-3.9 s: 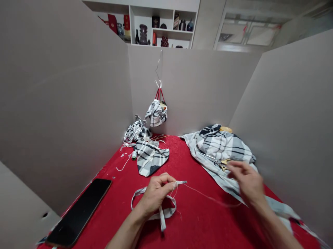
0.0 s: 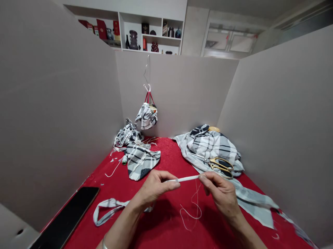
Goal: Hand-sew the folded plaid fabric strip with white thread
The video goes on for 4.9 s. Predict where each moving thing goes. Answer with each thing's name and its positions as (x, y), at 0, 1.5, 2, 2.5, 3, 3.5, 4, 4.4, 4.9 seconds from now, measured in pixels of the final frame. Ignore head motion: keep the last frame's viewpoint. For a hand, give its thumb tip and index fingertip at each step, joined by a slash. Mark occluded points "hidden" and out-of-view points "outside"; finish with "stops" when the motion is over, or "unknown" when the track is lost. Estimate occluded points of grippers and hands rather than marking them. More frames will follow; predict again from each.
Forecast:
folded plaid fabric strip: (185, 179) (176, 181) (179, 182) (179, 182) (181, 184) (180, 184) (178, 177) stops
needle with white thread: (191, 211) (186, 214) (186, 213) (185, 210) (186, 208) (188, 206) (172, 201) (178, 208) (178, 209)
left hand: (179, 184)/(179, 185) (169, 179)/(163, 176) (181, 184)/(181, 186) (177, 180)/(177, 182) (179, 181)/(180, 185) (179, 182)/(178, 185) (175, 175)/(176, 178) (177, 176)/(178, 179) (176, 177)/(176, 181)
right hand: (201, 178)/(199, 182) (186, 181)/(187, 190) (183, 183)/(183, 190) (187, 184)/(184, 182) (180, 197)/(178, 188) (185, 174)/(189, 181) (175, 197)/(174, 194) (186, 178)/(184, 182) (186, 177)/(184, 181)

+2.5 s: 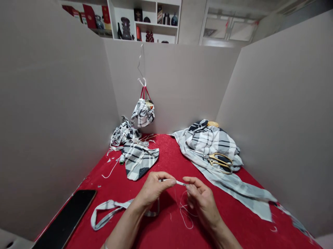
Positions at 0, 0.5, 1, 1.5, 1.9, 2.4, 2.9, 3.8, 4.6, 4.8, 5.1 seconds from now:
folded plaid fabric strip: (179, 183) (181, 185) (179, 185) (177, 177) (179, 179) (178, 178) (169, 175) (171, 177) stops
needle with white thread: (185, 211) (187, 209) (188, 208) (171, 203) (178, 209) (178, 211) (171, 209) (169, 207) (169, 210) stops
left hand: (177, 181)/(177, 183) (179, 183)/(179, 186) (178, 183)/(178, 186) (174, 176)/(175, 178) (176, 177)/(178, 179) (175, 178)/(175, 181) (169, 176)/(170, 179) (169, 177)/(171, 180) stops
right hand: (187, 184)/(183, 182) (180, 198)/(178, 188) (184, 174)/(188, 181) (175, 198)/(174, 195) (186, 179)/(184, 182) (186, 177)/(183, 180) (175, 186)/(172, 185) (175, 191)/(170, 188) stops

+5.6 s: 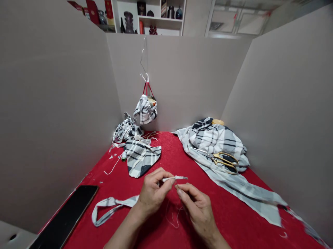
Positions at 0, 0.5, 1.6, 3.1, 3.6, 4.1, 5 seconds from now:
folded plaid fabric strip: (177, 178) (179, 175) (181, 185) (176, 181) stops
needle with white thread: (172, 213) (176, 214) (179, 213) hidden (179, 203) (176, 202) (183, 199)
left hand: (173, 178)/(175, 182) (174, 179)/(177, 180) (179, 186)/(183, 189) (172, 179)/(171, 184) stops
right hand: (180, 191)/(174, 188) (180, 189)/(174, 184) (189, 181)/(188, 175) unknown

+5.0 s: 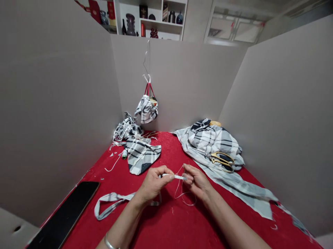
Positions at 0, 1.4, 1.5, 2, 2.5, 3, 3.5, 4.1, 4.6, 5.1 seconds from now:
folded plaid fabric strip: (177, 177) (176, 175) (177, 174) (180, 175) (175, 175) (176, 175) (180, 182) (184, 183) (179, 177) (180, 180)
needle with white thread: (183, 194) (181, 195) (181, 195) (184, 196) (183, 199) (185, 200) (190, 201) (192, 204) (186, 199) (186, 200)
left hand: (174, 175)/(174, 179) (173, 173)/(171, 177) (172, 174)/(170, 177) (174, 175)/(171, 181) (168, 171)/(168, 170) (167, 179)/(171, 173) (178, 178)/(183, 180) (184, 185)/(179, 185) (177, 177)/(174, 174) (178, 181)/(175, 181)
right hand: (184, 165)/(187, 167) (184, 175)/(183, 180) (186, 174)/(184, 179) (192, 173)/(191, 179) (189, 173)/(190, 181) (192, 176)/(192, 182) (198, 177)/(196, 185) (197, 180)/(197, 188) (188, 174)/(190, 183) (189, 179)/(188, 186)

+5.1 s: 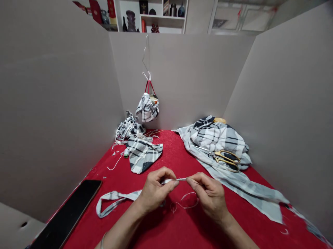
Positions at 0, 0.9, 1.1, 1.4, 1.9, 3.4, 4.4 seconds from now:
right hand: (190, 179)/(189, 186) (188, 178)/(187, 184) (188, 178)/(187, 184) (189, 179)/(188, 185) (188, 181)/(186, 185) (188, 180)/(188, 188) (191, 176)/(184, 176)

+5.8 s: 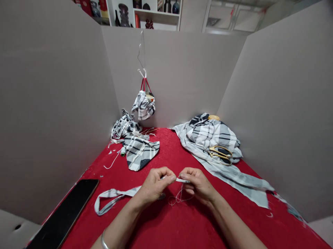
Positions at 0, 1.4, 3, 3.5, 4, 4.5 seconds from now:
folded plaid fabric strip: (180, 180) (175, 177) (117, 207) (120, 195) (133, 199) (177, 178)
needle with white thread: (180, 196) hidden (184, 176) (170, 155) (176, 176) (190, 220)
left hand: (177, 176)/(174, 182) (174, 176)/(171, 180) (127, 188)/(122, 195) (101, 165)/(96, 163) (136, 168)/(135, 172) (175, 177)/(173, 179)
right hand: (181, 175)/(184, 180) (182, 179)/(182, 188) (234, 133)/(236, 134) (238, 132)/(234, 133) unknown

